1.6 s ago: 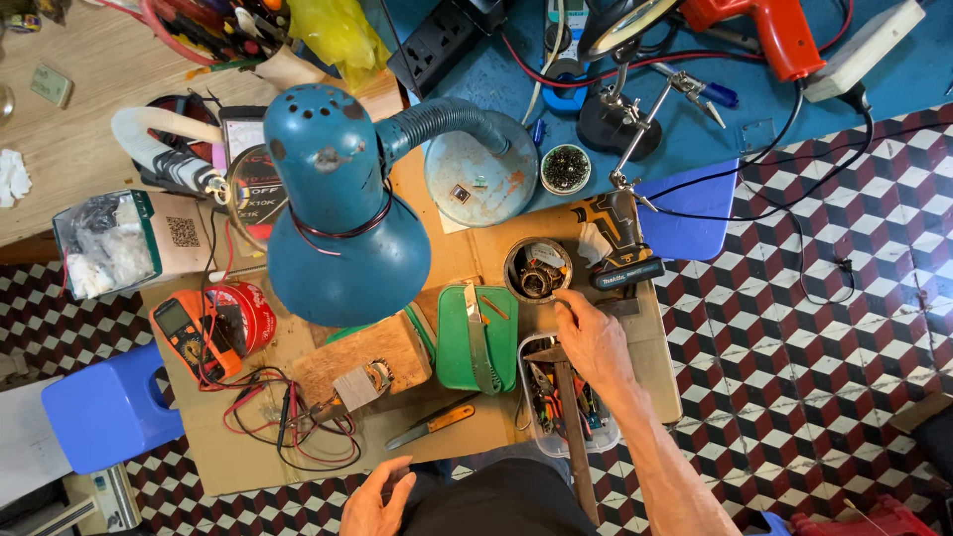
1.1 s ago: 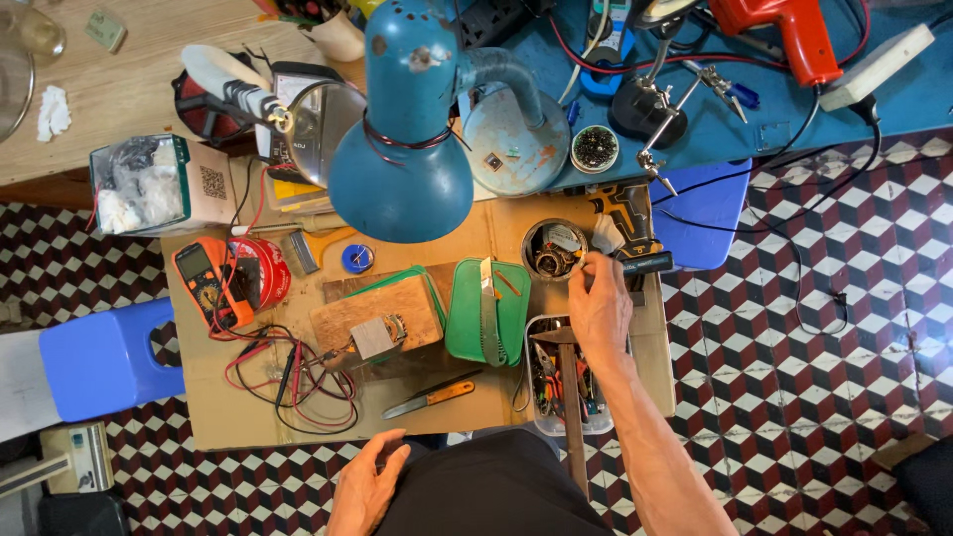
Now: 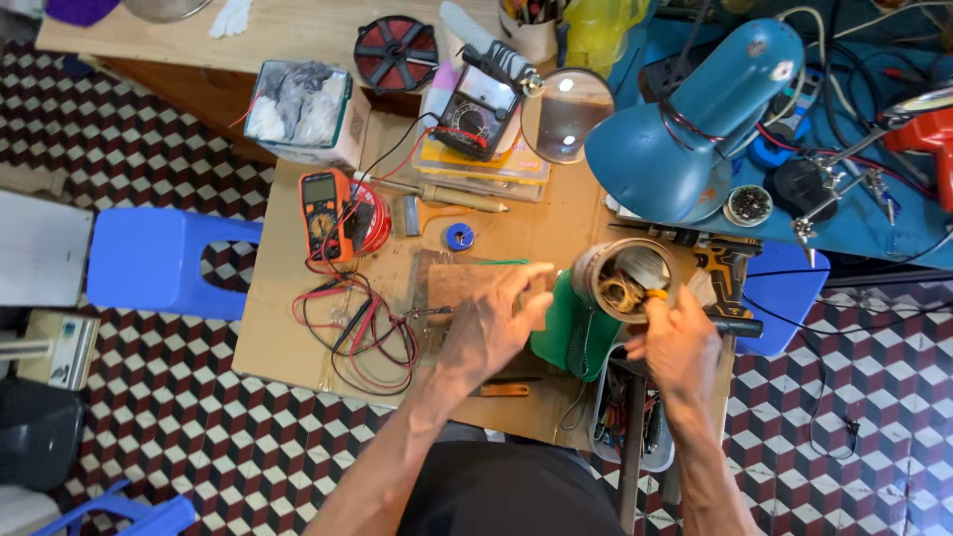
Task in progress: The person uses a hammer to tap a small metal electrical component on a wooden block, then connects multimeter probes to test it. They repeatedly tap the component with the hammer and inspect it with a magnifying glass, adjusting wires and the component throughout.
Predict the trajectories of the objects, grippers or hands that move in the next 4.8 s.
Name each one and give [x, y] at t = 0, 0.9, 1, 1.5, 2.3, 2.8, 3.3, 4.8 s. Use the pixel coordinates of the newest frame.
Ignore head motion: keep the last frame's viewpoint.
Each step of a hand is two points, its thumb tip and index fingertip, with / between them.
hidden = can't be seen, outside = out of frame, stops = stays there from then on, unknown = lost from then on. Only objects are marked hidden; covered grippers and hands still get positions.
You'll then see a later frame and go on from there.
round tin of small parts: [627, 278] [555, 218] [554, 218] [549, 217] [554, 213] stops
left hand: [541, 304]/[542, 274] [528, 209]/[537, 202] [526, 210]/[536, 202] [521, 222]/[530, 205] [543, 205]/[566, 197] [539, 212]/[542, 199] [500, 230]/[499, 216] [505, 240]/[506, 233]
right hand: [653, 300]/[650, 293] [582, 239]/[592, 222] [579, 240]/[586, 226] [588, 221]/[589, 217] [584, 266]/[578, 272] [579, 260]/[587, 245] [565, 224]/[563, 206] [556, 260]/[557, 258]

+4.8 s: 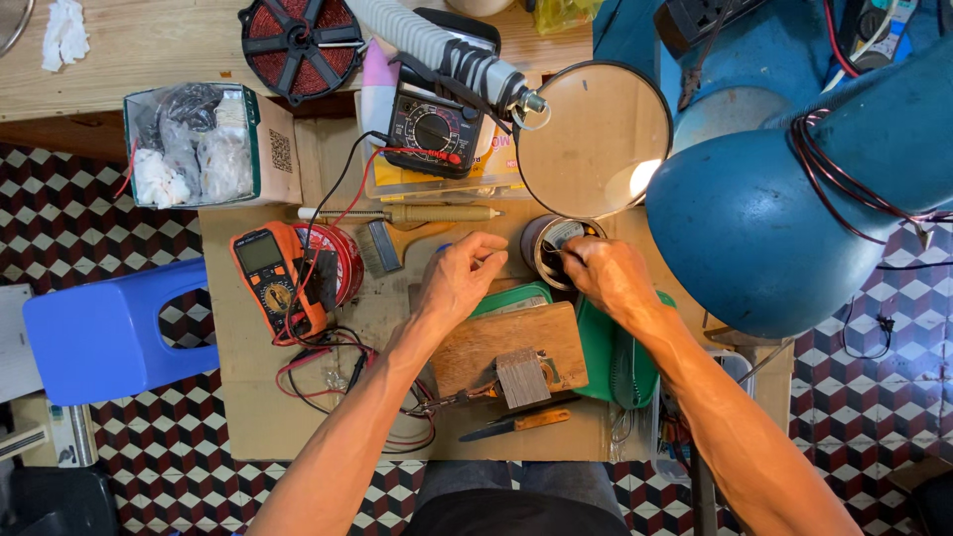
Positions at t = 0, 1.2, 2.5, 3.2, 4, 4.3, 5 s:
small round metal cap: hidden hidden hidden [621, 259] [608, 253] [601, 248] hidden
left hand: [502, 257]/[500, 242] [531, 267]/[538, 257] [572, 274]/[580, 209] [573, 227]/[569, 218] [549, 234]/[590, 224] [539, 237]/[580, 229] [538, 228]/[560, 221]
right hand: [567, 259]/[568, 254] [598, 242]/[590, 227] [645, 279]/[643, 274] [635, 267]/[629, 279] [637, 267]/[631, 273] [638, 269]/[631, 274] [626, 265]/[621, 267]

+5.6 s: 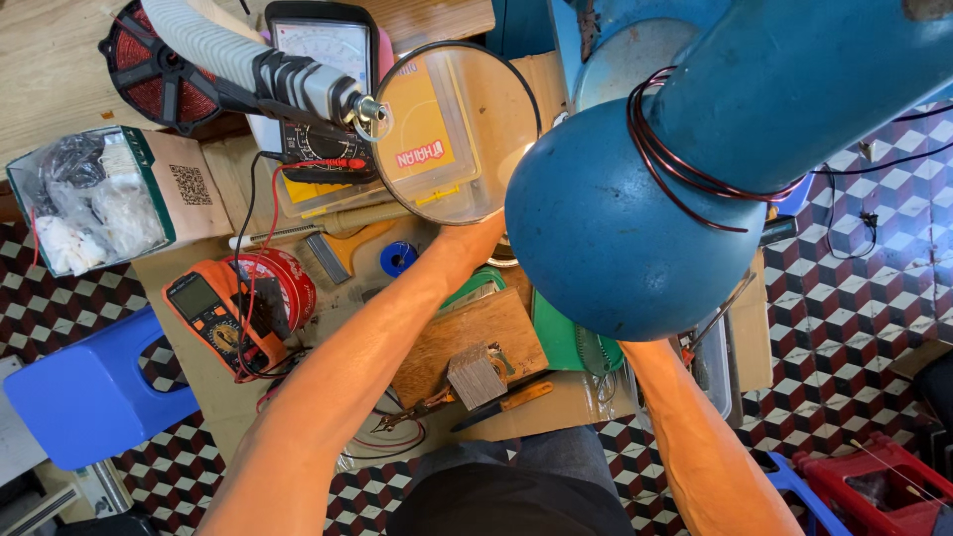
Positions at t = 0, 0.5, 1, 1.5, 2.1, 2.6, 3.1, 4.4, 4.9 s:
wooden-handled hammer: hidden hidden hidden hidden [697, 421] [697, 421] [697, 421] [699, 381] [713, 314]
small metal transformer with wires: [475, 377] [475, 377] [475, 377] [475, 377] [475, 377] [492, 350] [463, 341] [483, 318] [494, 330]
left hand: [505, 220]/[526, 190] [497, 207]/[519, 198] [519, 193]/[520, 152] [440, 269]/[419, 213] [509, 402]/[461, 321] [496, 366]/[478, 325] [476, 351]/[458, 322] [477, 324]/[463, 301] [498, 342]/[472, 310]
right hand: [574, 237]/[569, 236] [572, 241]/[566, 238] [569, 236]/[564, 230] [528, 242]/[525, 235] [661, 335]/[656, 335] [646, 365]/[651, 332] [655, 338]/[652, 309] [703, 334]/[724, 311] [700, 301]/[726, 284]

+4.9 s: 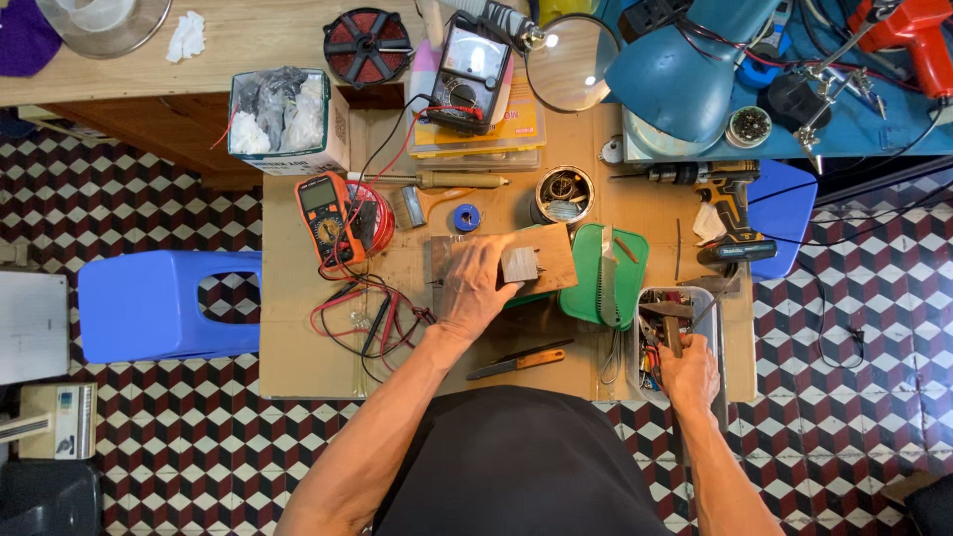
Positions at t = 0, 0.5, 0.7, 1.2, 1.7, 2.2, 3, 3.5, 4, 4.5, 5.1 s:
wooden-handled hammer: [672, 331] [595, 292] [524, 264] [512, 256] [522, 277] [508, 267] [499, 281] [558, 294] [542, 280] [523, 268] [514, 261]
right hand: [664, 349]/[685, 342] [600, 315]/[615, 290] [544, 289]/[555, 252] [532, 286]/[539, 248] [540, 304]/[547, 272] [528, 296]/[532, 262] [518, 307]/[524, 276] [563, 320]/[573, 287] [550, 306]/[560, 269] [535, 295]/[541, 261] [527, 282]/[533, 252]

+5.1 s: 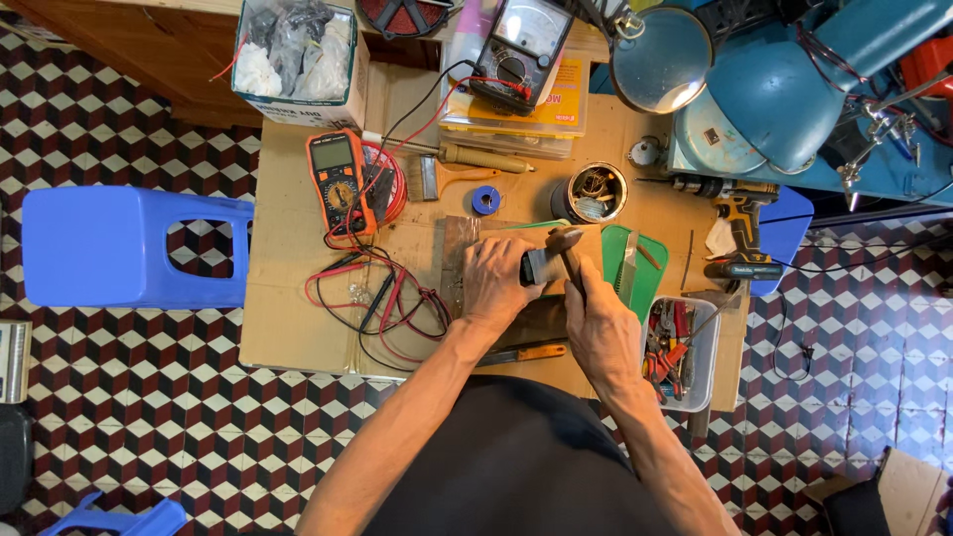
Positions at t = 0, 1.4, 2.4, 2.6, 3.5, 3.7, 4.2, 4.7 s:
wooden-handled hammer: [570, 264] [556, 289] [655, 356] [670, 366] stops
small metal transformer with wires: [535, 266] [537, 263] [601, 280] [627, 264] [598, 239] stops
left hand: [542, 282]/[530, 248] [538, 279]/[525, 248] [583, 299]/[605, 258] [610, 284]/[651, 254] [574, 220]/[582, 230] [578, 210]/[600, 225] [572, 207]/[609, 226] [568, 214]/[609, 236]
right hand: [572, 286]/[583, 255] [555, 321]/[564, 286] [646, 337]/[660, 302] [613, 300]/[619, 260] [597, 265]/[631, 210] [595, 260]/[634, 203] [590, 258]/[632, 203] [587, 270]/[632, 207]

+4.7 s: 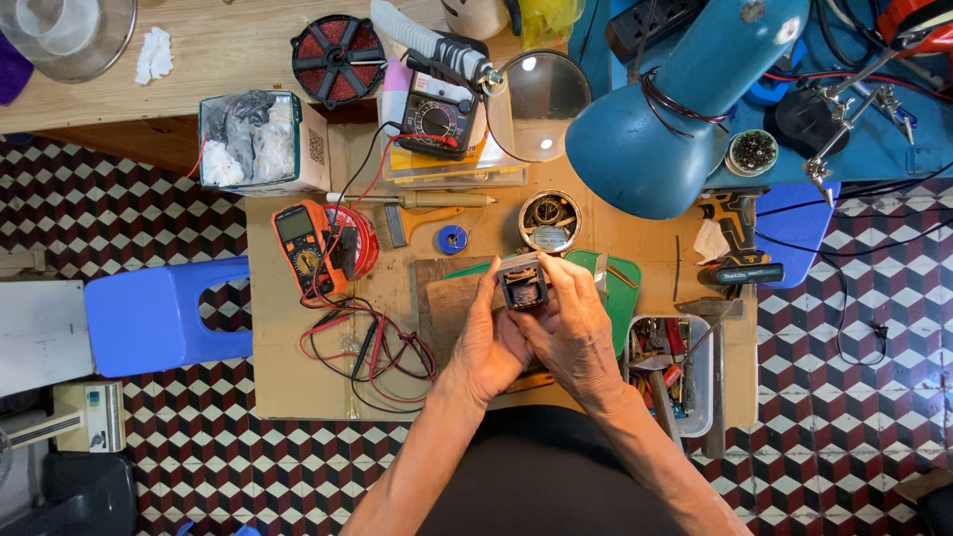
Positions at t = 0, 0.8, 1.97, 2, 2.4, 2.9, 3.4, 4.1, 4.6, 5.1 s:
small metal transformer with wires: [523, 283] [542, 285] [505, 291] [505, 291] [507, 285] [504, 284] [504, 283] [501, 291] [500, 311] [501, 318]
left hand: [489, 262]/[541, 274] [505, 263]/[563, 282] [533, 316]/[494, 273] [533, 315]/[494, 272] [534, 306]/[493, 262] [532, 305]/[489, 257] [531, 305]/[490, 257] [528, 314]/[489, 268] [527, 335]/[485, 285] [529, 343]/[488, 292]
right hand: [515, 318]/[542, 252] [527, 320]/[567, 257] [537, 329]/[542, 274] [538, 327]/[541, 273] [537, 319]/[534, 265] [534, 317]/[532, 260] [533, 314]/[532, 261] [532, 322]/[528, 272] [534, 344]/[528, 289] [531, 349]/[529, 294]

